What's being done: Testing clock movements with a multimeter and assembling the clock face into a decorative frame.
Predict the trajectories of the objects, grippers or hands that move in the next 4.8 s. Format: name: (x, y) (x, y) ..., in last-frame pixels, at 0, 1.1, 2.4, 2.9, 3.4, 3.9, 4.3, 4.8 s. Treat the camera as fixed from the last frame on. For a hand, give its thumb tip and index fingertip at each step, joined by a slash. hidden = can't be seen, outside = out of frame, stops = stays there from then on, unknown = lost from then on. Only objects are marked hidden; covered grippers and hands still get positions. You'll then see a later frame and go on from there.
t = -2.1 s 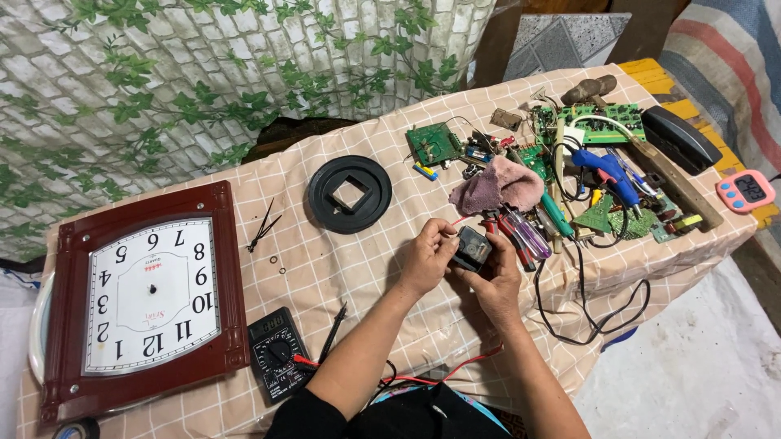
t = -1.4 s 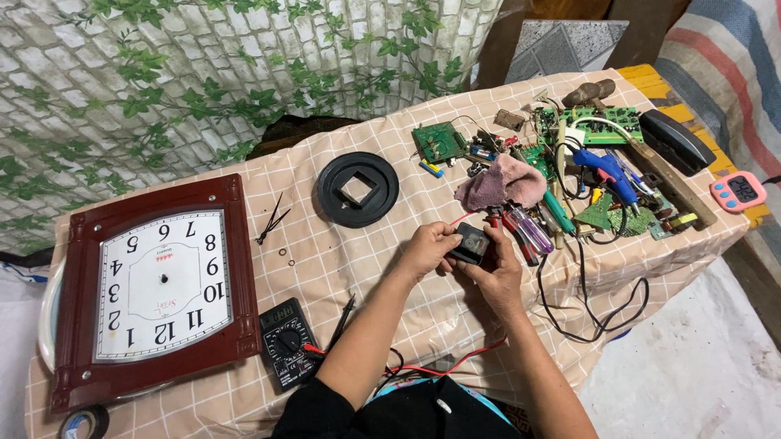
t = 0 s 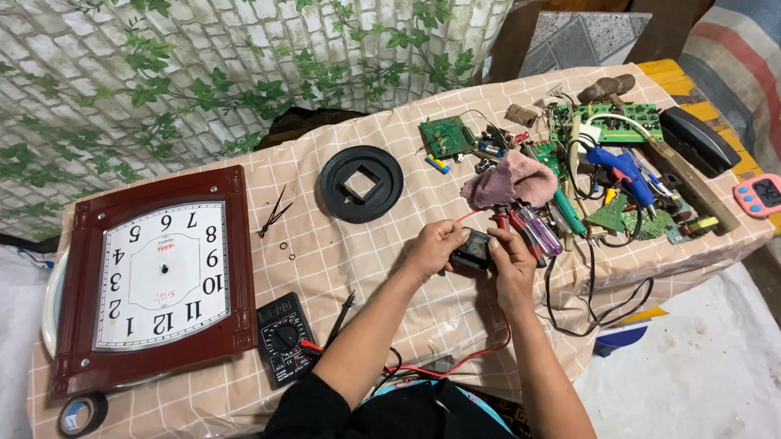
small black square clock movement: (473, 250) (491, 243) (489, 245) (488, 246) (484, 248) (484, 252) (482, 262) (466, 231)
left hand: (467, 232)/(468, 238) (478, 247)/(480, 231) (473, 242)/(479, 238) (473, 246)/(477, 236) (471, 246)/(469, 230) (470, 249)/(469, 225) (477, 246)/(480, 237) (461, 226)/(458, 215)
right hand: (491, 241)/(488, 229) (515, 240)/(516, 232) (509, 241)/(511, 233) (509, 242)/(510, 235) (504, 242)/(505, 235) (503, 243)/(502, 234) (496, 247)/(491, 238) (471, 249)/(483, 215)

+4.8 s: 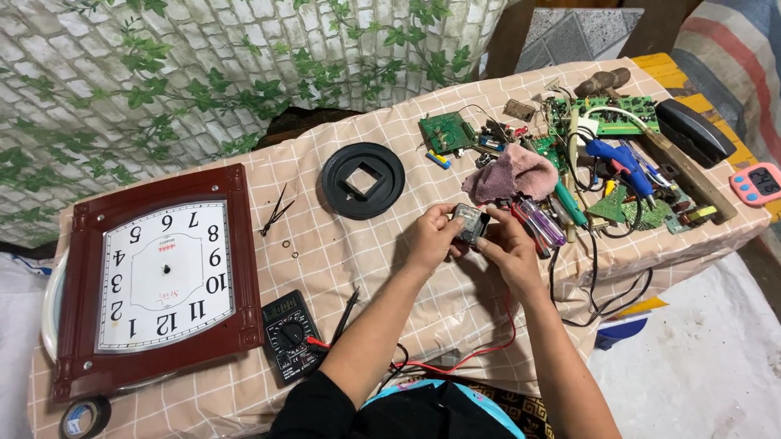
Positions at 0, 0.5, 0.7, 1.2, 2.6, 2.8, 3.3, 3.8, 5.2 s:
left hand: (463, 221)/(460, 210) (469, 224)/(463, 214) (474, 226)/(469, 222) (468, 218)/(458, 219) (473, 240)/(467, 226) stops
right hand: (474, 242)/(485, 208) (478, 240)/(491, 206) (477, 245)/(491, 210) (475, 243)/(484, 229) (481, 240)/(484, 233) (481, 241)/(484, 230) (482, 241)/(485, 231) (484, 242)/(492, 226) (479, 246)/(484, 240)

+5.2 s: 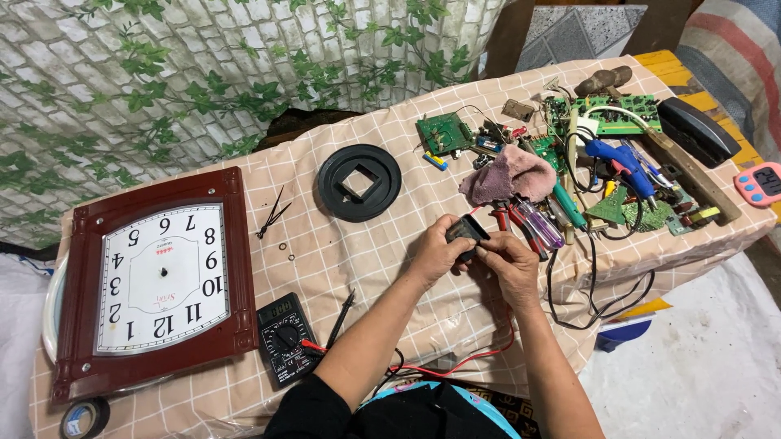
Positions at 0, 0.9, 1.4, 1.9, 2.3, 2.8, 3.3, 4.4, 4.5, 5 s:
small black square clock movement: (466, 234) (467, 236) (471, 239) (474, 240) (473, 243) (473, 243) (472, 242) (466, 247) stops
left hand: (472, 243)/(469, 232) (476, 252)/(472, 235) (479, 256)/(476, 237) (483, 259)/(478, 240) (484, 260)/(477, 241) (484, 263)/(480, 243) (484, 264)/(478, 243) (464, 220)/(470, 229) (466, 222)/(472, 229) (471, 226)/(473, 236)
right hand: (477, 250)/(482, 244) (484, 251)/(487, 245) (489, 253)/(494, 234) (490, 253)/(495, 238) (490, 248)/(497, 236) (490, 249)/(498, 238) (489, 250)/(496, 241) (475, 262)/(486, 237) (475, 263)/(486, 232) (468, 271)/(482, 225)

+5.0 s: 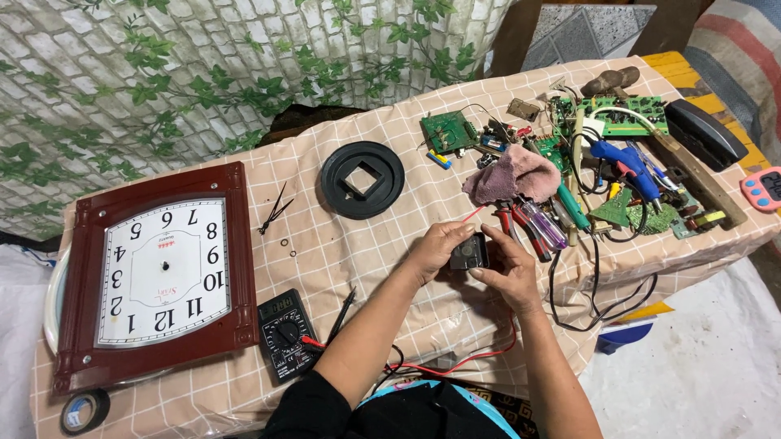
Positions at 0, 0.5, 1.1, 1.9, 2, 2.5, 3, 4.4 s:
small black square clock movement: (467, 251) (472, 249) (472, 251) (479, 238) (479, 238) (476, 241) (471, 234) (469, 236)
left hand: (475, 226)/(477, 236) (472, 229)/(474, 229) (469, 230)/(474, 237) (482, 247)/(484, 215) (480, 247)/(483, 216) (467, 226)/(479, 216) (470, 228)/(466, 214) (471, 232)/(463, 218)
right hand: (472, 271)/(487, 225) (471, 269)/(492, 227) (468, 270)/(491, 229) (470, 261)/(501, 228) (470, 261)/(500, 227) (473, 260)/(505, 223) (483, 251)/(487, 240) (478, 252)/(486, 249)

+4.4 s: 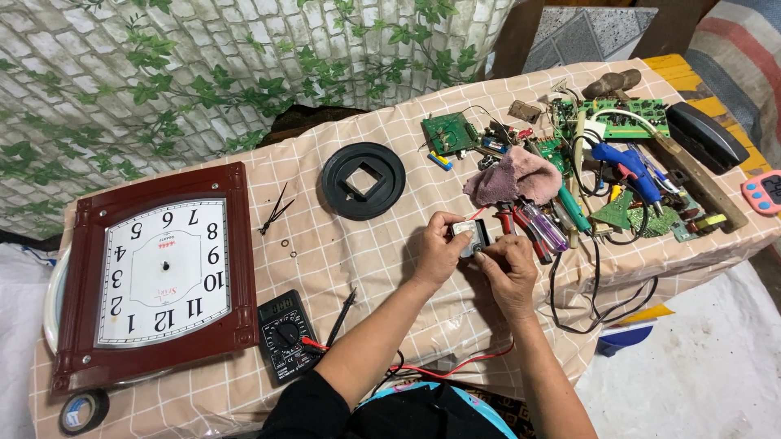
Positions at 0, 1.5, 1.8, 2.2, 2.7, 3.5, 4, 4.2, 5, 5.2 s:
left hand: (470, 233)/(463, 219) (469, 232)/(460, 218) (469, 233)/(462, 218) (468, 230)/(460, 216) (479, 242)/(465, 217) (483, 255)/(479, 225) (485, 253)/(484, 217) (485, 254)/(485, 220) (484, 248)/(485, 215) (480, 244)/(479, 219)
right hand: (477, 253)/(485, 250) (481, 253)/(485, 243) (482, 253)/(485, 248) (481, 254)/(488, 242) (480, 255)/(495, 232) (467, 264)/(496, 221) (468, 261)/(506, 221) (469, 263)/(507, 222) (467, 260)/(495, 227) (468, 258)/(495, 227)

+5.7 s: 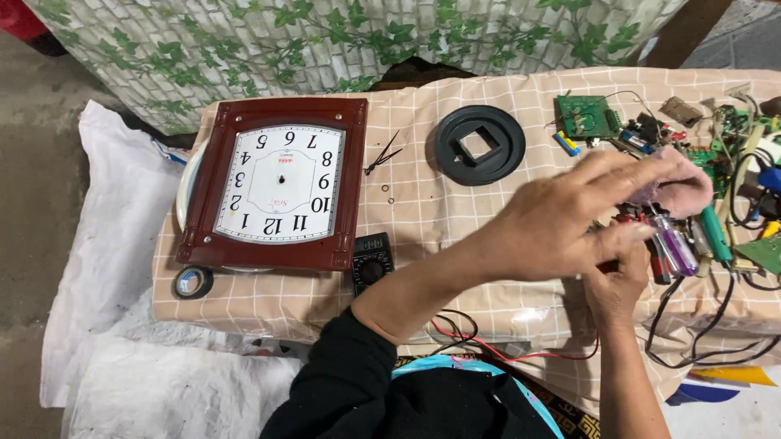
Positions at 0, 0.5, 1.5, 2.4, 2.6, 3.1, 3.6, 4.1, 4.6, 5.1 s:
round black plastic plate with square hole: (478, 145) (478, 145) (478, 145) (479, 146) (479, 145) (506, 147) (517, 189) (519, 202) stops
left hand: (643, 233)/(673, 159) (409, 155)/(417, 147) (400, 146)/(402, 122) (445, 133)/(439, 124) (443, 135)/(438, 131) (468, 138)/(474, 116) (486, 199)/(486, 186) (488, 216)/(486, 200) (496, 213)/(470, 178) (447, 194)/(428, 155)
right hand: (585, 251)/(607, 244) (570, 246)/(615, 226) (567, 247)/(622, 220) (568, 251)/(621, 225) (569, 251)/(622, 226) (569, 251)/(624, 223) (568, 250)/(621, 224) stops

